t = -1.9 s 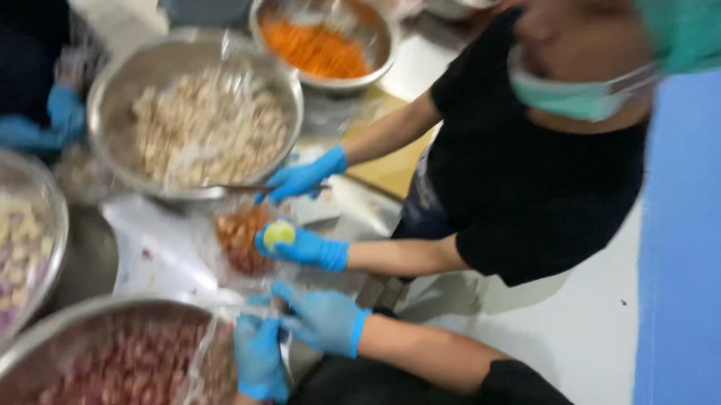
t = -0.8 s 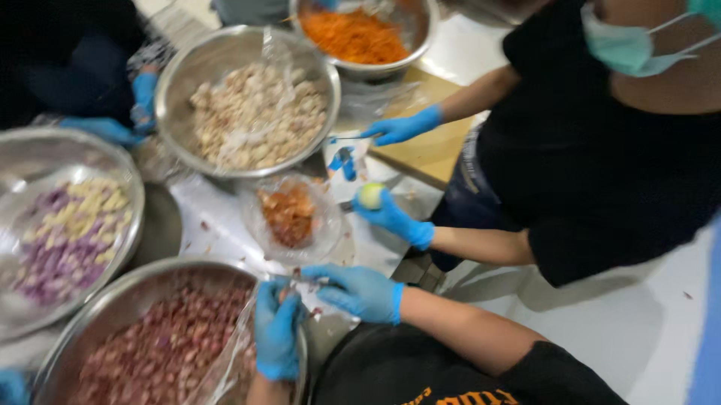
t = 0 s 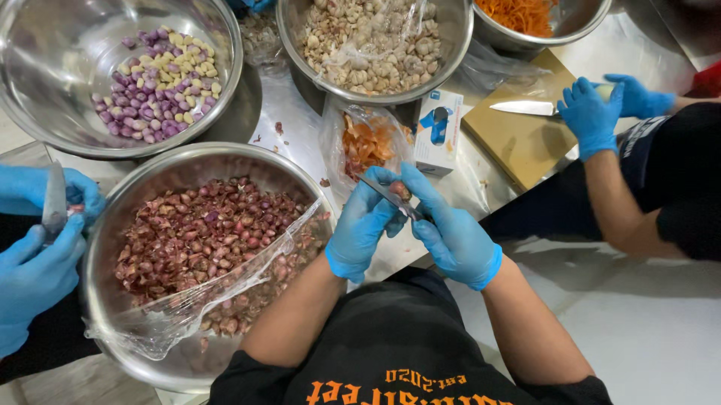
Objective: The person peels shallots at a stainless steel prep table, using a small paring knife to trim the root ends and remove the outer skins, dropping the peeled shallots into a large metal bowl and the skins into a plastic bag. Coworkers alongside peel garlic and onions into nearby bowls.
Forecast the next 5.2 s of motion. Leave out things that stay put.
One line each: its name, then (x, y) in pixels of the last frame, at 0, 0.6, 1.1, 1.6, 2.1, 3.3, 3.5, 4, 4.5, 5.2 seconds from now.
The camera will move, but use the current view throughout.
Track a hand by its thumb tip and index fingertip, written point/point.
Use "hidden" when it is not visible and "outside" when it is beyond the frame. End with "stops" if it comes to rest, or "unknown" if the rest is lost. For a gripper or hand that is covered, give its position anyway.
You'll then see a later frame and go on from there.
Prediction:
red-handled paring knife: (397, 201) (390, 204) (408, 186) (411, 177) (412, 169) (369, 177) (374, 172) (385, 169) (383, 166) (385, 177)
small purple shallot: (399, 190) (404, 207) (407, 202) (401, 174) (390, 173) (362, 181) (365, 175) (373, 170) (370, 181) (370, 168)
left hand: (393, 197)/(396, 187) (401, 219)/(405, 213) (410, 207)/(408, 200) (401, 180)/(396, 165) (386, 175)/(393, 168) (359, 182)/(361, 172) (363, 180)/(365, 171) (374, 173)/(370, 160) (381, 180)/(377, 172) (367, 179)/(367, 166)
right hand: (420, 226)/(413, 171) (411, 224)/(409, 189) (418, 202)/(412, 199) (418, 173)/(408, 177) (421, 161)/(410, 169) (392, 187)/(369, 154) (394, 186)/(376, 150) (405, 175)/(381, 150) (408, 185)/(390, 153) (403, 186)/(381, 150)

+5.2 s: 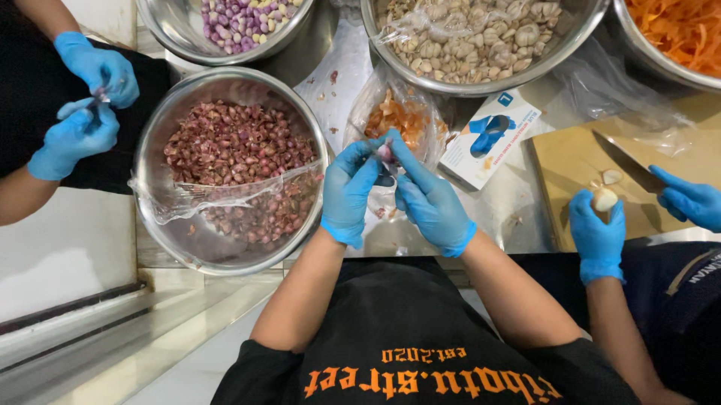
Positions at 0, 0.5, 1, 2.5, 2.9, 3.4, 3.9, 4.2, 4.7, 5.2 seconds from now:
red-handled paring knife: (386, 166) (392, 159) (386, 157) (421, 186) (432, 173) (375, 163) (395, 161) (391, 156) (413, 170) (386, 161)
small purple shallot: (383, 152) (386, 153) (389, 154) (383, 158) (382, 166) (386, 168) (394, 165) (392, 164) (391, 164) (392, 171)
left hand: (375, 160)/(382, 148) (382, 159)/(384, 145) (385, 163)/(389, 146) (375, 163)/(380, 145) (381, 167)/(379, 154) (382, 172)/(382, 157) (391, 169)/(393, 157) (390, 167)/(394, 153) (390, 167)/(390, 150) (388, 175)/(385, 160)
right hand: (400, 184)/(396, 138) (404, 172)/(395, 135) (407, 184)/(398, 142) (419, 164)/(406, 136) (418, 170)/(418, 126) (398, 192)/(391, 150) (406, 182)/(398, 147) (406, 184)/(398, 146) (418, 160)/(397, 140) (406, 187)/(400, 147)

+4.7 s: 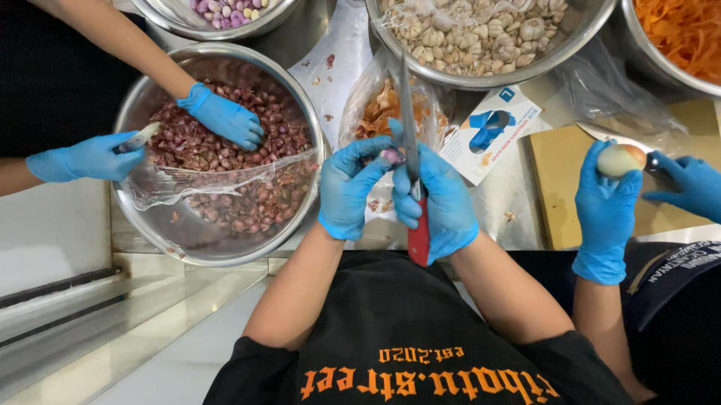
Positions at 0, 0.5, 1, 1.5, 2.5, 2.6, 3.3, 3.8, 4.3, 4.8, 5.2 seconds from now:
red-handled paring knife: (412, 163) (386, 153) (425, 174) (411, 182) (396, 178) (399, 182) (398, 167) (417, 184) (421, 179) (397, 169) (391, 174)
small purple shallot: hidden hidden hidden hidden (392, 180) (390, 183) (394, 170) (393, 163) (392, 166) stops
left hand: (388, 159)/(388, 141) (385, 167)/(383, 152) (378, 153)/(380, 137) outside (388, 175)/(393, 158) (387, 180)/(395, 164) (396, 173)/(395, 156) (387, 164)/(392, 150) (385, 168)/(390, 157) (380, 166)/(387, 154) (383, 167)/(383, 161)
right hand: (419, 153)/(397, 132) (405, 181)/(400, 139) (422, 142)/(414, 121) (409, 164)/(399, 151) (412, 203)/(404, 151) (416, 206)/(408, 152) (412, 201)/(406, 159) (425, 183)/(403, 167) (434, 169)/(416, 184) (409, 194)/(400, 140) (406, 202)/(396, 154)

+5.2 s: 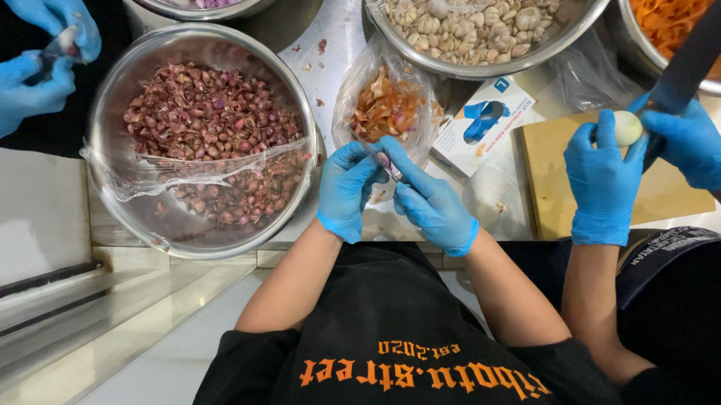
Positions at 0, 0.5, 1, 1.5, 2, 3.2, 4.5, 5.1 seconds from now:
red-handled paring knife: (385, 165) (393, 166) (408, 170) (413, 169) (431, 168) (437, 232) (390, 171) (392, 175)
left hand: (377, 157)/(377, 151) (384, 164)/(385, 150) (380, 162)/(382, 148) (384, 164)/(382, 142) (371, 153)/(370, 134) (284, 159)/(275, 146) (365, 177)/(376, 184) (390, 180)/(392, 177)
right hand: (400, 193)/(391, 145) (404, 186)/(396, 146) (416, 173)/(396, 153) (423, 166)/(399, 145) (430, 152)/(422, 120) (423, 186)/(409, 173) (405, 197)/(389, 148) (398, 185)/(389, 160)

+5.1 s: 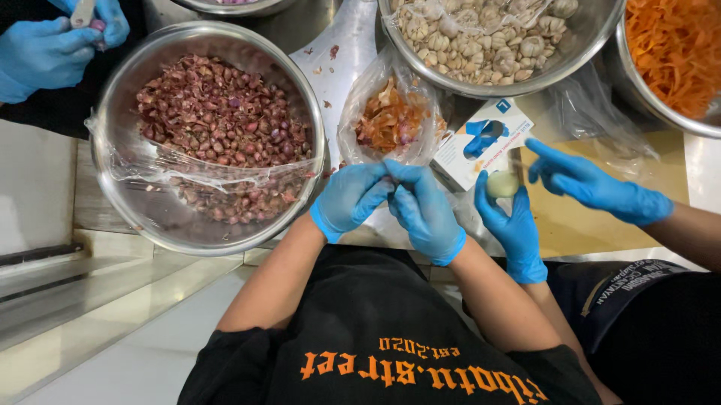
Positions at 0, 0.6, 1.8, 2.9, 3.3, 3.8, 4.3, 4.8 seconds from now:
red-handled paring knife: (393, 182) (407, 166) (391, 169) (392, 172) (394, 174) (401, 172) (394, 172) (401, 170)
small purple shallot: (388, 182) (394, 166) (382, 168) (386, 171) (384, 165) (384, 159) (384, 163) (384, 149)
left hand: (391, 187)/(392, 184) (393, 176)/(397, 157) (380, 170)/(381, 156) (386, 180)/(382, 162) (381, 171)/(379, 156) (374, 162)/(381, 146) (384, 174)/(385, 147) (384, 153)/(386, 134)
right hand: (398, 193)/(391, 168) (410, 176)/(400, 165) (400, 189)/(392, 149) (401, 198)/(393, 150) (402, 189)/(390, 150) (405, 194)/(401, 141) (402, 200)/(398, 153) (407, 180)/(394, 145)

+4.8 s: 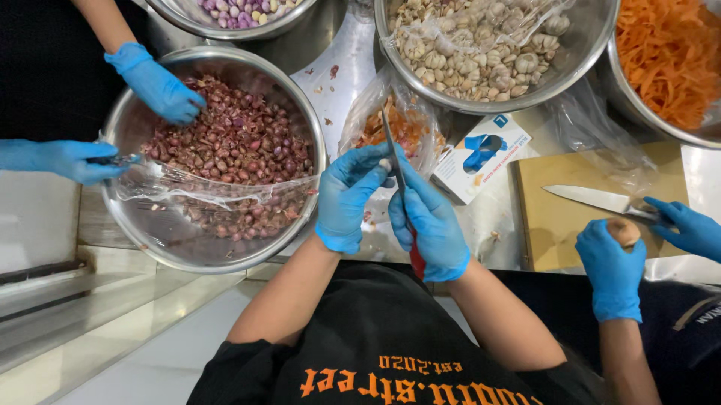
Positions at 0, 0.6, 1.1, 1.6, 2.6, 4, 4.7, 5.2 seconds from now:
small purple shallot: (384, 165) (383, 168) (385, 173) (384, 174) (389, 170) (394, 187) (397, 185) (397, 178)
left hand: (384, 169)/(386, 150) (381, 169)/(384, 156) (382, 175)/(383, 164) (377, 178)/(379, 170) (383, 181)/(389, 154) (395, 194)/(388, 164) (394, 192)/(391, 173) (393, 188)/(390, 170)
right hand: (407, 196)/(394, 161) (419, 188)/(406, 157) (400, 208)/(396, 161) (398, 207)/(396, 164) (411, 201)/(406, 158) (414, 220)/(406, 169) (416, 217)/(410, 166) (414, 213)/(406, 166)

